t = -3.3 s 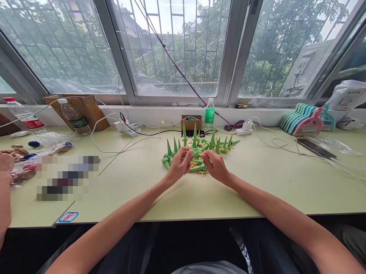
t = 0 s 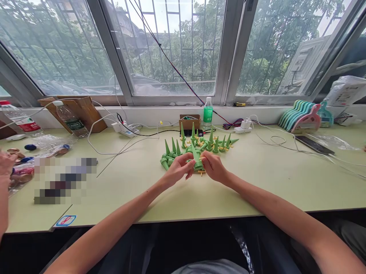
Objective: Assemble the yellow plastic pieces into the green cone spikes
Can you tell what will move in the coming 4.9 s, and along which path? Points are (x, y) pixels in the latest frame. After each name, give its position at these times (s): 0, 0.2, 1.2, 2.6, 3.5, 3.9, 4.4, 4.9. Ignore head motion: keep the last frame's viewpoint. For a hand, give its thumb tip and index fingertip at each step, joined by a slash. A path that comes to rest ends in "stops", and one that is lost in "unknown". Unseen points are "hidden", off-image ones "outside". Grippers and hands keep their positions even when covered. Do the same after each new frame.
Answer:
green plastic cone spike: (197, 159) (197, 159) (195, 158) (194, 160) (194, 159) (194, 160) (192, 160) (198, 172)
small yellow plastic piece: (201, 158) hidden hidden (195, 165) (194, 165) (194, 166) (195, 161) hidden
left hand: (196, 161)/(193, 165) (198, 164)/(192, 165) (198, 162)/(195, 167) (195, 158)/(195, 167) (195, 157)/(195, 165) (194, 157)/(192, 165) (195, 156)/(192, 162) (203, 171)/(195, 171)
right hand: (202, 158)/(206, 165) (202, 157)/(208, 165) (201, 158)/(206, 166) (193, 166)/(200, 172) (193, 167)/(200, 172) (193, 166)/(200, 173) (195, 163)/(200, 166) (209, 147)/(216, 154)

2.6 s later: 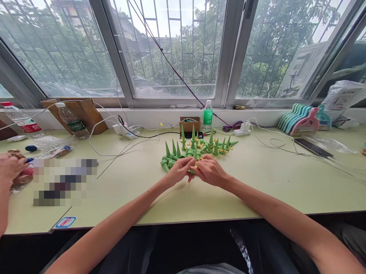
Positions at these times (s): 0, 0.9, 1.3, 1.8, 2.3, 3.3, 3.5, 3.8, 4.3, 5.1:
green plastic cone spike: (194, 162) (195, 161) (195, 162) (192, 161) (198, 174) (197, 175) (197, 175) (197, 175) (198, 172) (199, 169)
left hand: (196, 160)/(195, 169) (195, 159)/(195, 167) (195, 159)/(192, 167) (195, 158)/(192, 164) (203, 173)/(195, 173) (199, 164)/(196, 168) (198, 163)/(195, 169) (199, 165)/(195, 171) (203, 170)/(198, 172) (204, 173)/(199, 173)
right hand: (193, 168)/(201, 174) (193, 169)/(200, 174) (193, 168)/(200, 175) (195, 165)/(200, 168) (209, 149)/(216, 156) (207, 157)/(207, 159) (207, 157)/(206, 159) (206, 157)/(207, 160) (208, 156)/(209, 158) (210, 146)/(210, 149)

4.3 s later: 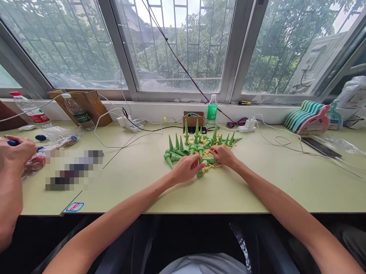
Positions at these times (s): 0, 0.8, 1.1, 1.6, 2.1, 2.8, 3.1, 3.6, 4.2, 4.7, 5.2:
green plastic cone spike: (200, 167) (201, 164) (200, 164) (199, 164) (199, 163) (194, 156) (194, 155) stops
small yellow plastic piece: hidden (212, 143) (210, 147) (208, 146) (206, 147) (204, 151) (204, 151) (204, 152) stops
left hand: (205, 164)/(200, 166) (206, 168)/(201, 167) (205, 167)/(200, 168) (204, 168)/(198, 169) (205, 165)/(200, 168) (202, 158)/(199, 161) stops
right hand: (210, 151)/(211, 153) (213, 141)/(213, 144) (212, 142)/(211, 145) (208, 147)/(207, 145) (208, 148)/(205, 148) (205, 152)/(207, 155) (205, 152)/(208, 155) (205, 152)/(208, 156) (204, 153)/(208, 157) (205, 152)/(209, 156) (203, 154)/(208, 158)

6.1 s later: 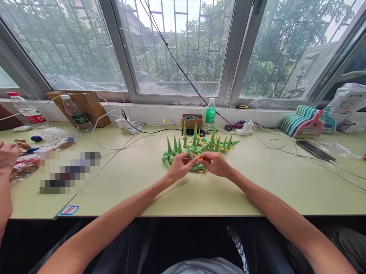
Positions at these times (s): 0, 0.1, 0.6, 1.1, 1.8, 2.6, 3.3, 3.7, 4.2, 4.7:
right hand: (199, 161)/(198, 162) (199, 161)/(199, 163) (199, 159)/(207, 167) (200, 160)/(199, 162) (199, 160)/(198, 161) (200, 159)/(205, 165) (199, 160)/(200, 162) (200, 160)/(204, 165) (200, 160)/(207, 166) (199, 162)/(200, 164)

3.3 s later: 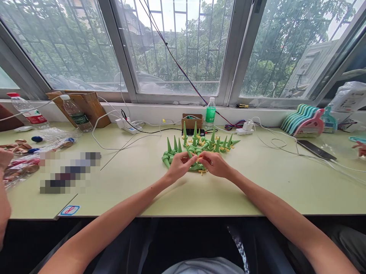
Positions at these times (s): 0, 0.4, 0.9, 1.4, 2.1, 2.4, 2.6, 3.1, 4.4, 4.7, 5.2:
right hand: (200, 160)/(200, 162) (200, 160)/(204, 165) (200, 160)/(207, 166) (199, 162)/(200, 163) (199, 160)/(207, 168) (199, 160)/(202, 165) (199, 161)/(198, 161) (200, 159)/(208, 166) (200, 158)/(204, 165) (199, 161)/(200, 163) (200, 160)/(208, 166)

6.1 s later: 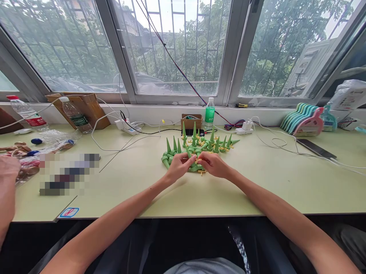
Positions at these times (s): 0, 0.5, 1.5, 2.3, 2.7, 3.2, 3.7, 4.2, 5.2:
green plastic cone spike: (190, 156) (191, 156) (191, 156) (194, 161) (195, 165) (197, 170) (198, 171) (199, 170) hidden
left hand: (197, 157)/(194, 164) (197, 158)/(190, 166) (197, 156)/(189, 165) (200, 161)/(194, 168) (201, 164)/(192, 170) (199, 169)/(192, 174) (201, 171)/(194, 174) (202, 171)/(199, 171) (201, 166)/(199, 171)
right hand: (199, 161)/(201, 164) (199, 160)/(208, 167) (199, 161)/(208, 166) (199, 160)/(207, 167) (198, 161)/(205, 167) (196, 166)/(201, 168) (198, 165)/(207, 168) (201, 163)/(209, 166) (216, 142)/(218, 148)

